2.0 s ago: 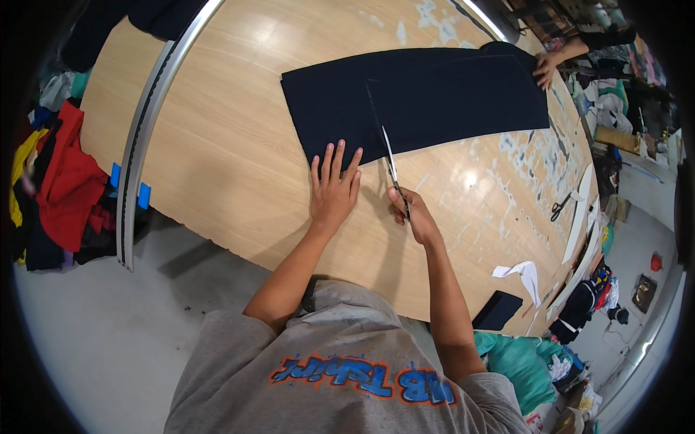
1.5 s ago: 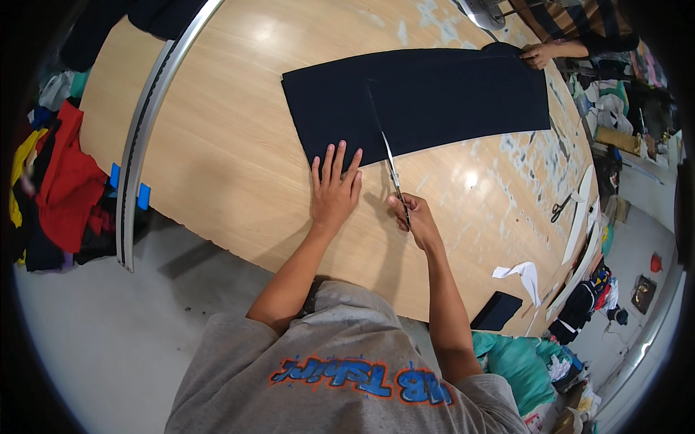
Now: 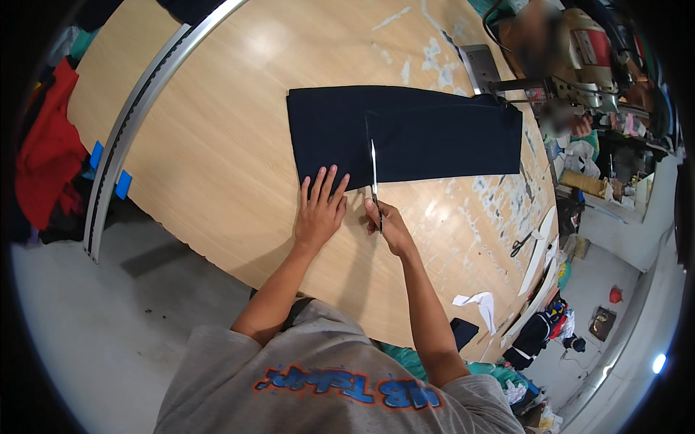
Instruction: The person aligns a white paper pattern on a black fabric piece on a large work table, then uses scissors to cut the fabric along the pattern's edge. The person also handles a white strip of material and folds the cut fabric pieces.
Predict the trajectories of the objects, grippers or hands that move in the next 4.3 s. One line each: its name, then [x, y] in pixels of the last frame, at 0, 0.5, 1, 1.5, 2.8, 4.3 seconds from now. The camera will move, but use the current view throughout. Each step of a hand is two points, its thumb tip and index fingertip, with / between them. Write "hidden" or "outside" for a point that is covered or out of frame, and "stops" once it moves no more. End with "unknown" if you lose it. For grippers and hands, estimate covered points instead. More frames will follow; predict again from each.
large silver tailor's scissors: [376, 190] [374, 193] [377, 197] [379, 198] [376, 187] [378, 167]
left hand: [344, 200]/[347, 175] [344, 201]/[346, 176] [348, 212]/[347, 193] [362, 180]/[361, 188] stops
right hand: [366, 200]/[366, 218] [363, 207]/[367, 216] [371, 206]/[371, 224] [380, 208]/[375, 228] [368, 196]/[368, 213] [373, 171]/[370, 192]

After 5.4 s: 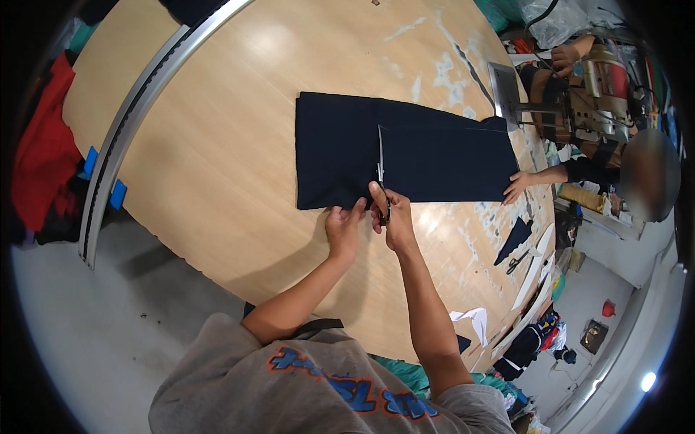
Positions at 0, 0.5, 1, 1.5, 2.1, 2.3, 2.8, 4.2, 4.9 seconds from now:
large silver tailor's scissors: [381, 177] [382, 166] [382, 159] [382, 151] [383, 137] [385, 140] [380, 254] [392, 311] [398, 311]
long black folded fabric: [407, 152] [408, 150] [408, 149] [409, 147] [410, 146] [410, 146] [421, 152] [511, 218] [511, 218]
left hand: [363, 199]/[357, 205] [363, 198]/[358, 198] [361, 197]/[357, 195] [362, 198]/[357, 198] [361, 197]/[357, 196] [361, 196]/[357, 194] [344, 189]/[350, 198] [312, 240]/[300, 209] [410, 185]/[425, 164]
right hand: [374, 181]/[375, 204] [376, 172]/[377, 195] [375, 167]/[377, 188] [376, 156]/[380, 181] [377, 144]/[382, 169] [375, 146]/[379, 170] [365, 265]/[377, 270] [371, 320]/[388, 315] [384, 311]/[400, 313]

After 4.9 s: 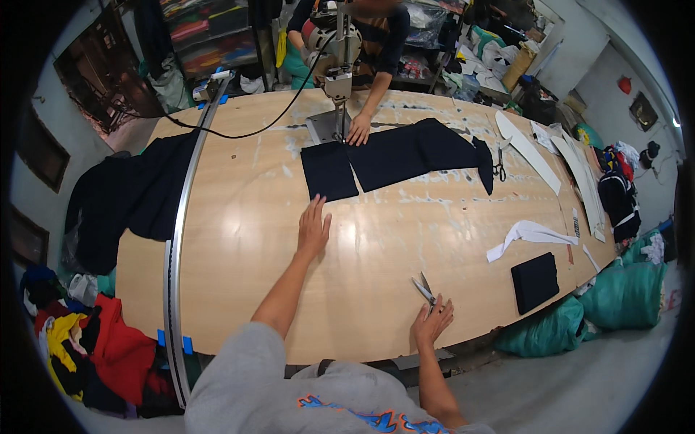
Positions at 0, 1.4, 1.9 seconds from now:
small black fabric piece: [329, 171] [316, 175] [280, 214]
left hand: [329, 217]/[323, 199] [301, 199]/[295, 192] [272, 244]/[264, 234]

